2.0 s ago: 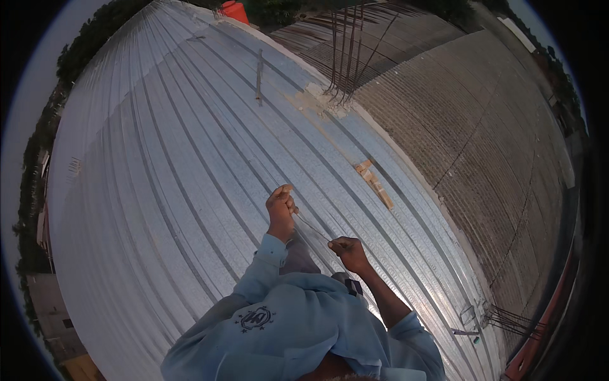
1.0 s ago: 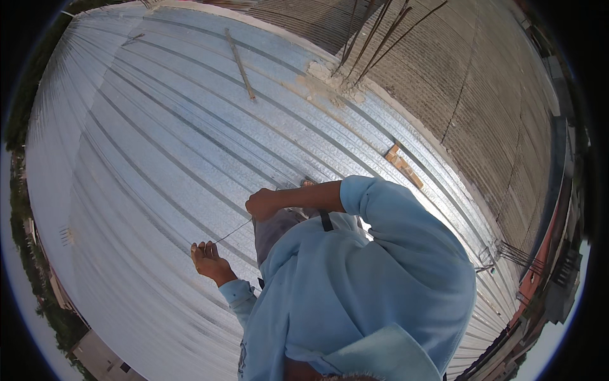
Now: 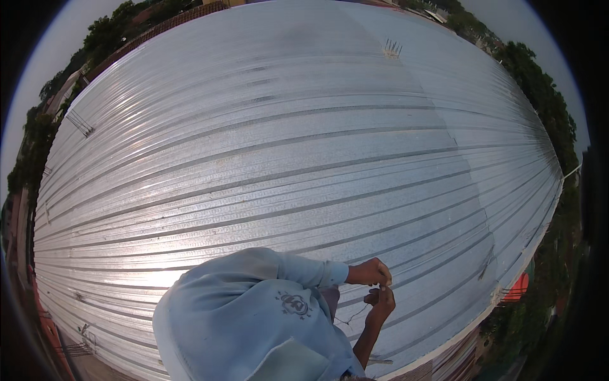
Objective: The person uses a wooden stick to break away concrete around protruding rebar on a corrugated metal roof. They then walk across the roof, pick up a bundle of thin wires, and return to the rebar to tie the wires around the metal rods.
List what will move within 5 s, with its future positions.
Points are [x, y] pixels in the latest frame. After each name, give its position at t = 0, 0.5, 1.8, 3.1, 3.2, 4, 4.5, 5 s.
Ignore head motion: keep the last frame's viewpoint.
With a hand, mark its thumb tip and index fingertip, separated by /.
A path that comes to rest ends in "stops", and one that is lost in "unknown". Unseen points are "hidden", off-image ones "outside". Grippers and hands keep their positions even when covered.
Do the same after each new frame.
thin metal tie wire: [362, 310] [457, 218] [524, 183] [542, 171] [543, 171] [548, 165] [551, 165] [545, 186]
left hand: [389, 282]/[387, 285] [461, 212]/[459, 215] [523, 175]/[522, 179] [543, 169]/[541, 171] [543, 168]/[542, 170] [549, 162]/[548, 163] stops
right hand: [384, 286]/[378, 286] [463, 217]/[458, 218] [527, 184]/[524, 184] [543, 172]/[542, 175] [543, 172]/[542, 175] [548, 166]/[547, 168] [552, 166]/[551, 168] [546, 188]/[546, 189]

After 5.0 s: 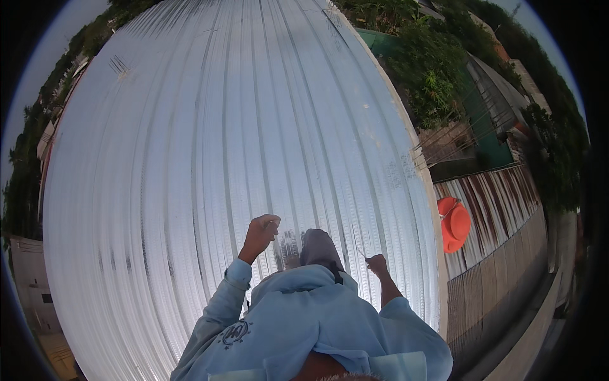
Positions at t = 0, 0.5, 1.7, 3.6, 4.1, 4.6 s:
thin metal tie wire: [362, 252] [338, 120] [338, 27] outside outside outside
left hand: [282, 222]/[285, 221] [248, 158]/[248, 160] [275, 37]/[275, 38] outside outside outside
right hand: [370, 260]/[373, 263] [346, 128]/[346, 127] [339, 29]/[340, 29] outside outside outside

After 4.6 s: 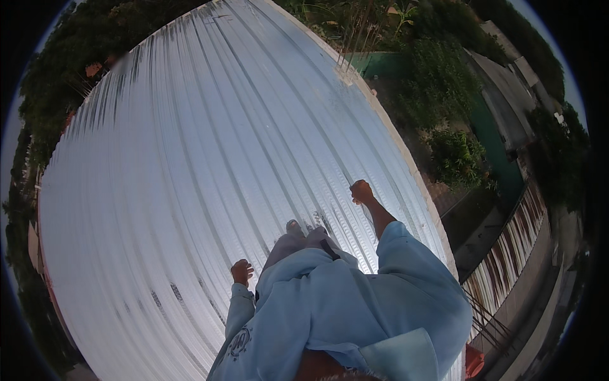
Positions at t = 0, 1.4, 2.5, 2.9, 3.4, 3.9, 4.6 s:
thin metal tie wire: [351, 188] [255, 45] [251, 1] outside outside outside [222, 5]
left hand: [246, 263]/[246, 260] [175, 50]/[176, 51] [202, 8]/[203, 8] outside outside outside outside
right hand: [349, 188]/[351, 195] [253, 43]/[252, 43] [248, 2]/[249, 2] outside outside outside [223, 3]/[224, 3]

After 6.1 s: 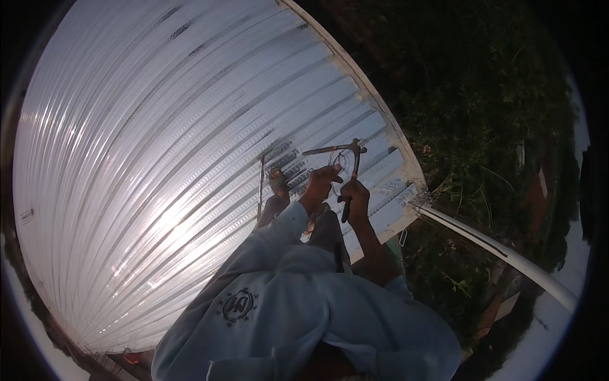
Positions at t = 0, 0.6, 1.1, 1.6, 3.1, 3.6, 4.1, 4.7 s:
thin metal tie wire: [339, 162] [125, 251] [169, 249] [123, 265] [66, 269] [80, 289] [81, 308] [84, 321]
metal pincer pliers: [353, 162] [195, 73] [73, 131] [44, 223] [45, 196] [51, 241] [53, 280] [58, 271]
left hand: [331, 173]/[332, 172] [132, 250]/[137, 247] [172, 247]/[176, 245] [122, 259]/[125, 257] [66, 269]/[67, 268] [77, 282]/[79, 284] [80, 307]/[81, 305] [82, 318]/[83, 317]
right hand: [347, 189]/[345, 193] [201, 81]/[203, 81] [79, 126]/[80, 118] [47, 221]/[49, 217] [47, 197]/[48, 196] [50, 237]/[51, 235] [54, 279]/[54, 277] [58, 270]/[58, 269]

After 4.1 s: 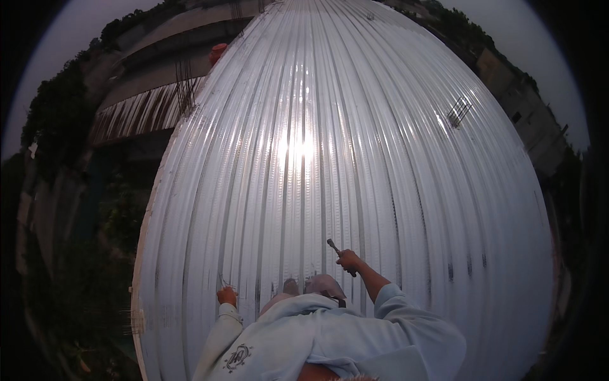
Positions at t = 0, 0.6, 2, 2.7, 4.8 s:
thin metal tie wire: [226, 284] [209, 200] [247, 69] [244, 36] [267, 8]
metal pincer pliers: [339, 253] [343, 212] [307, 59] [298, 52] [293, 11]
left hand: [228, 287]/[231, 290] [217, 202]/[216, 209] [250, 69]/[252, 71] [248, 37]/[248, 39] [268, 8]/[269, 9]
right hand: [336, 262]/[339, 262] [344, 221]/[344, 220] [306, 61]/[308, 63] [297, 52]/[297, 53] [291, 11]/[292, 12]

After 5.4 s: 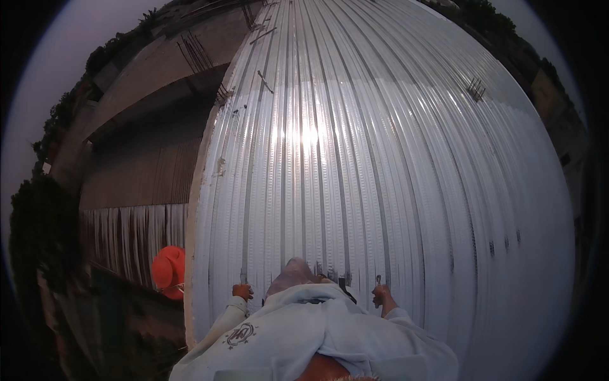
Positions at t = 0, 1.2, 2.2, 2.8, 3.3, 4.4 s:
thin metal tie wire: [243, 278] [290, 105] [286, 52] [273, 29] [272, 21] [267, 11]
metal pincer pliers: [379, 285] [373, 85] [347, 40] [319, 24] [314, 18] [303, 6]
left hand: [248, 287]/[251, 289] [296, 111]/[295, 111] [289, 52]/[290, 53] [274, 29]/[275, 30] [273, 20]/[274, 21] [269, 11]/[269, 11]
right hand: [372, 301]/[374, 296] [372, 89]/[374, 91] [345, 42]/[346, 43] [317, 24]/[319, 25] [313, 18]/[314, 19] [302, 6]/[302, 6]

